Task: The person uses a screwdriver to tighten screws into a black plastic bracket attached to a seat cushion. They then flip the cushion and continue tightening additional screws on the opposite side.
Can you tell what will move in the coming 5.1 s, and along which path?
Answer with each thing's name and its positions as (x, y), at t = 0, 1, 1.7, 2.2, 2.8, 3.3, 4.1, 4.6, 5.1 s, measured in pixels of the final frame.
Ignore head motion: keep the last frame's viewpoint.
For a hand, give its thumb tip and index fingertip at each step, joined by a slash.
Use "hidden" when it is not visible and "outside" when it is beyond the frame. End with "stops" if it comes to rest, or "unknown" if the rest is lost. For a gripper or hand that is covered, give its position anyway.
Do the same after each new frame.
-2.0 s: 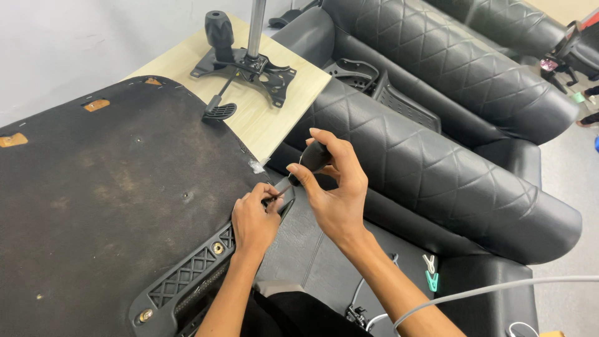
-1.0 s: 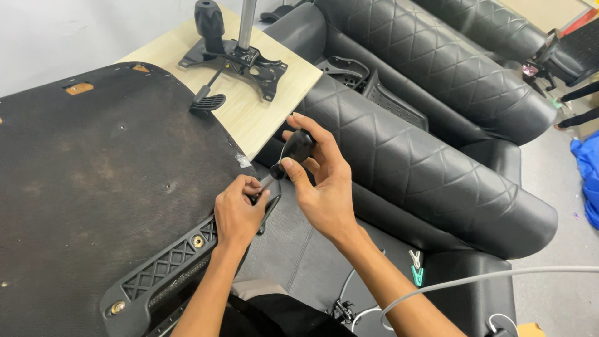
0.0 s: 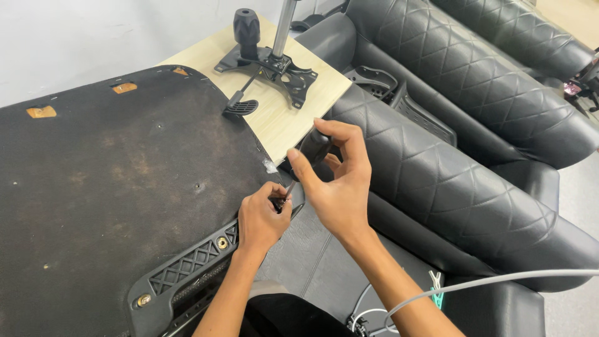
black-handled screwdriver: (312, 151) (333, 165) (325, 151) (317, 155) (319, 150) (323, 154) (325, 153) (323, 163) (318, 161)
right hand: (292, 154)/(315, 125) (310, 159)/(341, 135) (306, 165)/(329, 127) (296, 158)/(318, 127) (303, 166)/(325, 128) (303, 161)/(330, 132) (309, 160)/(332, 129) (307, 174)/(331, 140) (306, 176)/(330, 144)

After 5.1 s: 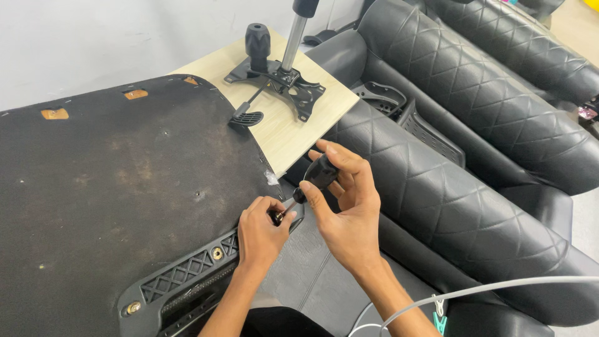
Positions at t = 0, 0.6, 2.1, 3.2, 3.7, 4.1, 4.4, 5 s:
right hand: (304, 190)/(329, 160) (296, 185)/(318, 154) (304, 186)/(327, 154) (302, 194)/(325, 159) (295, 192)/(316, 163) (306, 172)/(329, 156) (297, 179)/(320, 162) (299, 183)/(326, 147)

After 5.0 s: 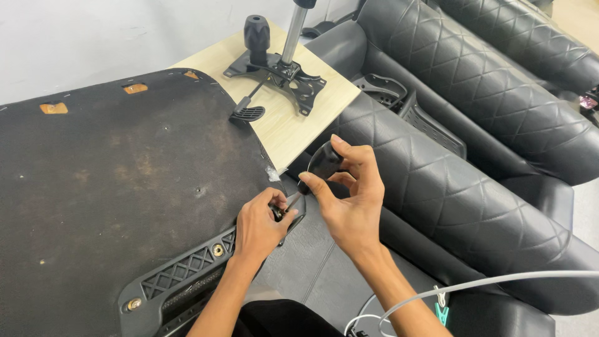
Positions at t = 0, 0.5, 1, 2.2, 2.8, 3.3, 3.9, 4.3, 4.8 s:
black-handled screwdriver: (322, 164) (325, 161) (329, 168) (329, 169) (314, 172) (305, 172) (339, 166) (340, 180) (346, 195)
right hand: (304, 177)/(332, 140) (308, 173)/(337, 143) (315, 181)/(331, 146) (311, 175)/(339, 149) (295, 182)/(319, 151) (291, 183)/(309, 149) (311, 177)/(343, 138) (324, 192)/(342, 154) (326, 207)/(348, 173)

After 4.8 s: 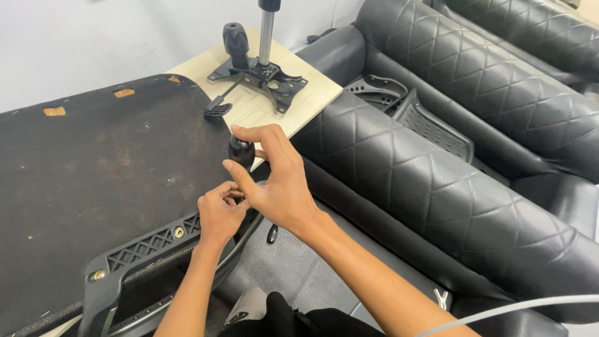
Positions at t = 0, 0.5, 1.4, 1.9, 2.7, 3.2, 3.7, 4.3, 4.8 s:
black-handled screwdriver: (241, 154) (237, 148) (233, 144) (226, 139) (238, 139) (236, 139) (228, 141) (230, 141) (235, 144)
left hand: (250, 198)/(244, 190) (248, 192)/(240, 188) (247, 196)/(240, 190) (247, 196)/(240, 190) (249, 194)/(231, 174) (245, 195)/(236, 184) stops
right hand: (225, 165)/(237, 133) (220, 158)/(237, 127) (211, 152)/(223, 124) (209, 150)/(219, 118) (226, 157)/(240, 115) (218, 139)/(237, 119) (214, 159)/(225, 122) (215, 156)/(220, 120) (219, 159)/(232, 119)

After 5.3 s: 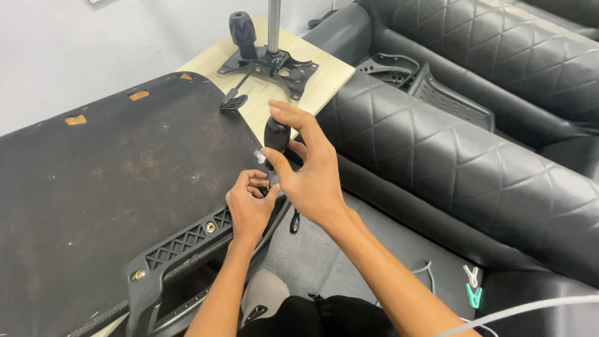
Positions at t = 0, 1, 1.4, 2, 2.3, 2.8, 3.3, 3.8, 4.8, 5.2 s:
black-handled screwdriver: (276, 137) (272, 138) (280, 137) (257, 143) (279, 142) (284, 143) (282, 136) (274, 134) (272, 129) (273, 135)
right hand: (262, 155)/(275, 118) (260, 153)/(273, 119) (262, 146)/(284, 120) (245, 153)/(260, 125) (256, 140)/(284, 125) (259, 143)/(288, 123) (262, 146)/(286, 110) (258, 155)/(268, 114) (259, 148)/(270, 111) (260, 154)/(272, 116)

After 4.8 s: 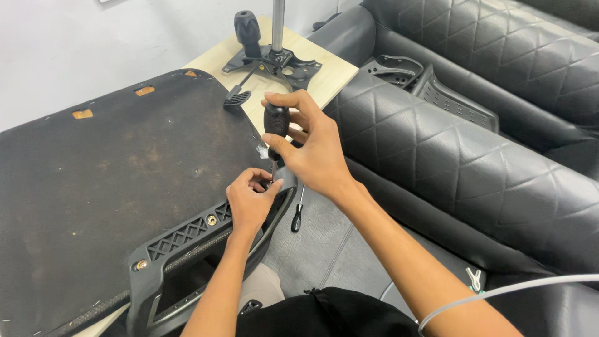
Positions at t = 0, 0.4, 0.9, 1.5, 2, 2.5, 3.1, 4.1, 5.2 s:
black-handled screwdriver: (276, 124) (277, 129) (262, 138) (270, 135) (272, 130) (281, 130) (271, 133) (277, 132) (289, 131)
right hand: (263, 142)/(275, 106) (264, 147)/(276, 111) (249, 150)/(259, 115) (257, 146)/(269, 110) (262, 149)/(271, 110) (269, 146)/(283, 109) (255, 145)/(269, 110) (260, 144)/(279, 112) (266, 136)/(287, 105)

